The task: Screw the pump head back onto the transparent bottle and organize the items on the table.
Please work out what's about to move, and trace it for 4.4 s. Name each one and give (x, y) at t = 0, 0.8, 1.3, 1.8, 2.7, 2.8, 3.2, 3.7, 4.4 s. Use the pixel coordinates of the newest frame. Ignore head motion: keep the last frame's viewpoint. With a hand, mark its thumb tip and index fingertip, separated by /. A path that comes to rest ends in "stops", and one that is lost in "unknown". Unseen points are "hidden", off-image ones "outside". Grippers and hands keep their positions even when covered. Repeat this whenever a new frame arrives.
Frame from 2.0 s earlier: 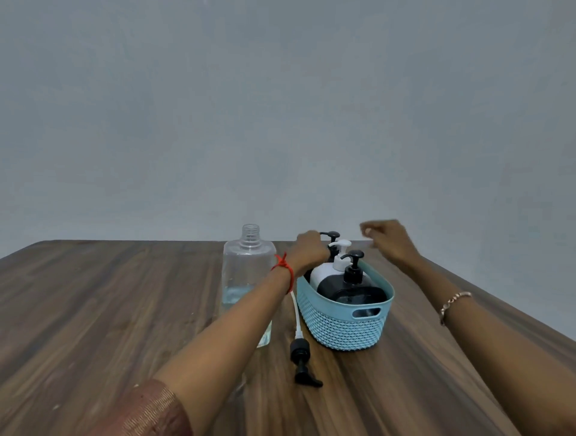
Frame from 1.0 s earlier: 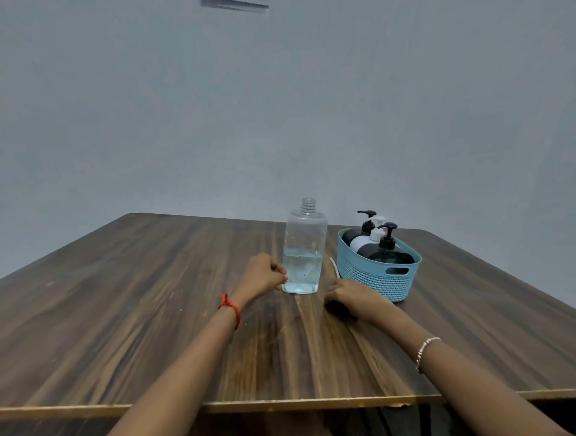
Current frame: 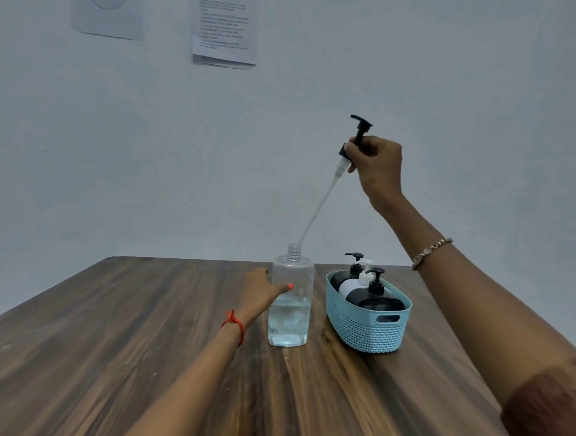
black pump head with tube: (348, 150) (334, 157) (296, 243) stops
left hand: (292, 284)/(286, 279) (296, 279)/(287, 264) (303, 275)/(286, 258) (303, 275)/(289, 260) (301, 278)/(287, 261) (302, 277)/(286, 261) (304, 276)/(287, 261) (300, 277)/(280, 260) (299, 277)/(280, 261)
right hand: (346, 147)/(344, 149) (331, 155)/(329, 158) (291, 242)/(291, 244) (286, 233)/(306, 246) (291, 246)/(290, 241) (284, 247)/(294, 242) (284, 256)/(285, 257) (283, 242)/(296, 243) (284, 241)/(290, 244)

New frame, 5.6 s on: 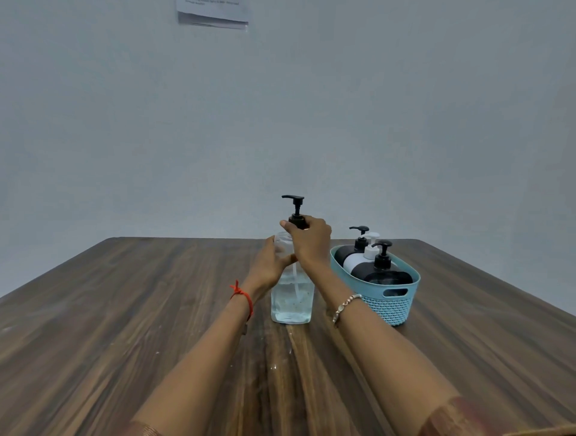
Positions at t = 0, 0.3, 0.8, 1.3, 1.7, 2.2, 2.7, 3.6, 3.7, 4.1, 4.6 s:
transparent plastic bottle: (292, 279) (294, 276) (303, 272) (406, 183) (419, 203) (398, 220) (389, 226) stops
black pump head with tube: (297, 218) (297, 219) (311, 207) (415, 108) (423, 157) (400, 192) (392, 197) stops
teal basket of pump bottles: (378, 287) (378, 287) (378, 287) (378, 287) (378, 287) (378, 287) (378, 287) (372, 285) (367, 285) (307, 283) (268, 297)
left hand: (302, 253)/(284, 250) (301, 258)/(287, 241) (293, 259)/(300, 257) (394, 171)/(394, 172) (414, 198)/(407, 200) (393, 218)/(393, 213) (391, 222)/(388, 220) (344, 275)/(349, 262) (336, 275)/(344, 265) (276, 265)/(289, 264) (231, 284)/(245, 280)
right hand: (282, 219)/(287, 220) (281, 229)/(297, 225) (308, 261)/(312, 245) (425, 178)/(425, 149) (433, 198)/(429, 186) (408, 218)/(407, 207) (397, 225)/(398, 217) (394, 266)/(385, 268) (388, 266)/(379, 267) (334, 262)/(324, 262) (297, 274)/(289, 275)

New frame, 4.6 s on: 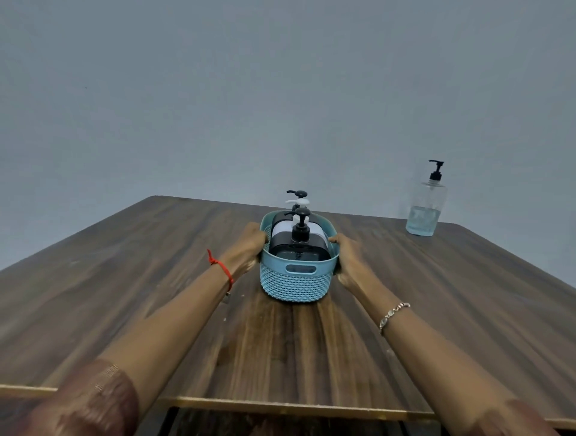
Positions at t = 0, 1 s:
teal basket of pump bottles: (299, 261) (299, 273)
left hand: (264, 245)/(278, 242) (286, 260)/(267, 230)
right hand: (328, 242)/(320, 242) (314, 276)/(329, 247)

